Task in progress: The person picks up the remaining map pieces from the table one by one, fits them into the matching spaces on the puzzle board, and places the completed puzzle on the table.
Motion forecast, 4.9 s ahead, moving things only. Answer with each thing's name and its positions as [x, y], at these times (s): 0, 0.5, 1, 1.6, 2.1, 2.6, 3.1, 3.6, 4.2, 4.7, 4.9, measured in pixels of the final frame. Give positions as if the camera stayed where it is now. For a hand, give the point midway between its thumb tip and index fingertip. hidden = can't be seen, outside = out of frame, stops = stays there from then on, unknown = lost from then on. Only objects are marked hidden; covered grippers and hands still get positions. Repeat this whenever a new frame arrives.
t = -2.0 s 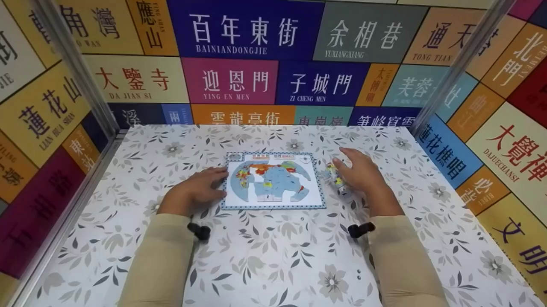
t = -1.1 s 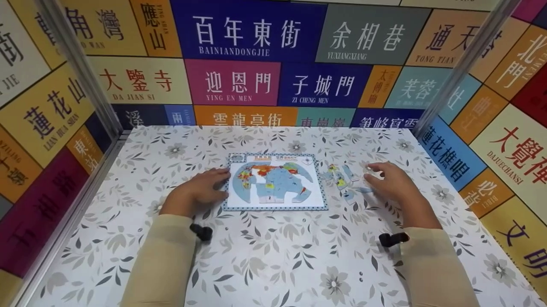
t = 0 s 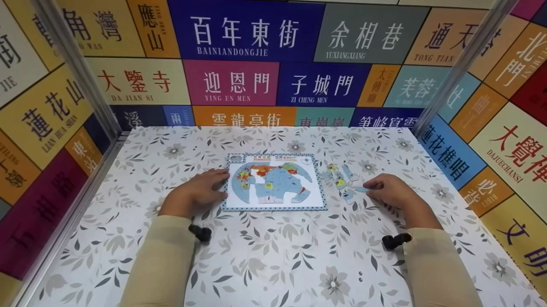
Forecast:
thin blue map puzzle strip: [360, 189] [359, 189] [351, 183] [326, 173] [297, 165] [280, 162] [271, 163] [268, 163] stops
right hand: [370, 185] [369, 186] [361, 179] [335, 170] [309, 161] [292, 158] [284, 158] stops

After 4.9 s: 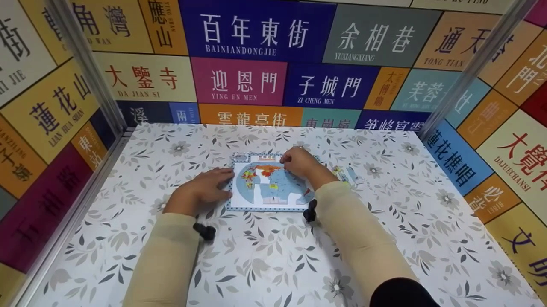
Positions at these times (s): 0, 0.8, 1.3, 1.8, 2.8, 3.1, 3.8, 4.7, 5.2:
right hand: [288, 161] [295, 155] [300, 156] [304, 156] [326, 156] [341, 156] [354, 159] [360, 165] [360, 168]

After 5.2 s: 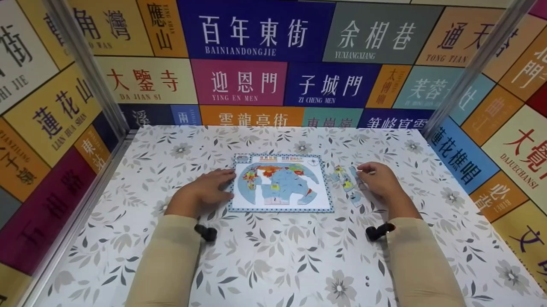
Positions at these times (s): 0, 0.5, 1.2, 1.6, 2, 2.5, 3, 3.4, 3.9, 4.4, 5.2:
light blue ocean puzzle piece: [354, 173] [354, 173] [356, 173] [356, 173] [356, 173] [357, 173] [357, 172] [357, 171] [355, 168] [349, 166] [339, 165]
right hand: [362, 167] [361, 168] [359, 168] [359, 169] [358, 170] [358, 170] [359, 170] [360, 166] [357, 164] [351, 162] [340, 161]

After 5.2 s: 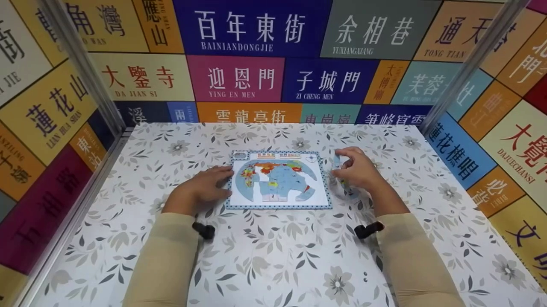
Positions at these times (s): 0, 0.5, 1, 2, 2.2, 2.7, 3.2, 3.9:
light blue ocean puzzle piece: [337, 161] [328, 161] [312, 160] [281, 166] [273, 169] [264, 174] [259, 183] [259, 190]
right hand: [338, 158] [328, 158] [313, 158] [281, 163] [273, 165] [264, 170] [260, 178] [259, 186]

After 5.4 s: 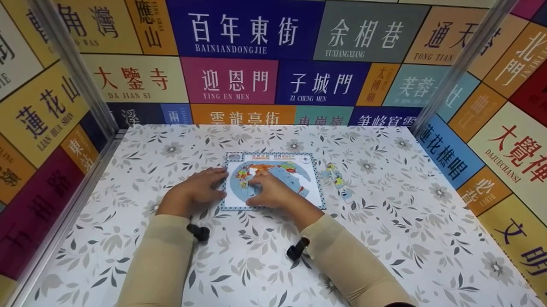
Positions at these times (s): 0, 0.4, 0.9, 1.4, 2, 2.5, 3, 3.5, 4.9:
right hand: [252, 189] [254, 189] [255, 190] [256, 189] [262, 179] [270, 173] [285, 169] [306, 168] [350, 175]

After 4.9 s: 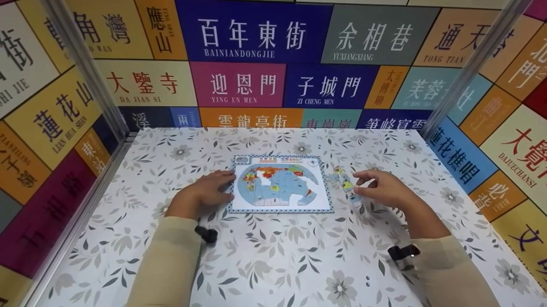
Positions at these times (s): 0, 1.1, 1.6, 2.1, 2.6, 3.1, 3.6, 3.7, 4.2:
blue puzzle piece with dark markings: [354, 198] [354, 198] [357, 199] [357, 199] [355, 198] [349, 194] [338, 191] [336, 190] [324, 188]
right hand: [359, 179] [359, 195] [359, 197] [359, 198] [358, 195] [352, 192] [340, 188] [338, 187] [325, 186]

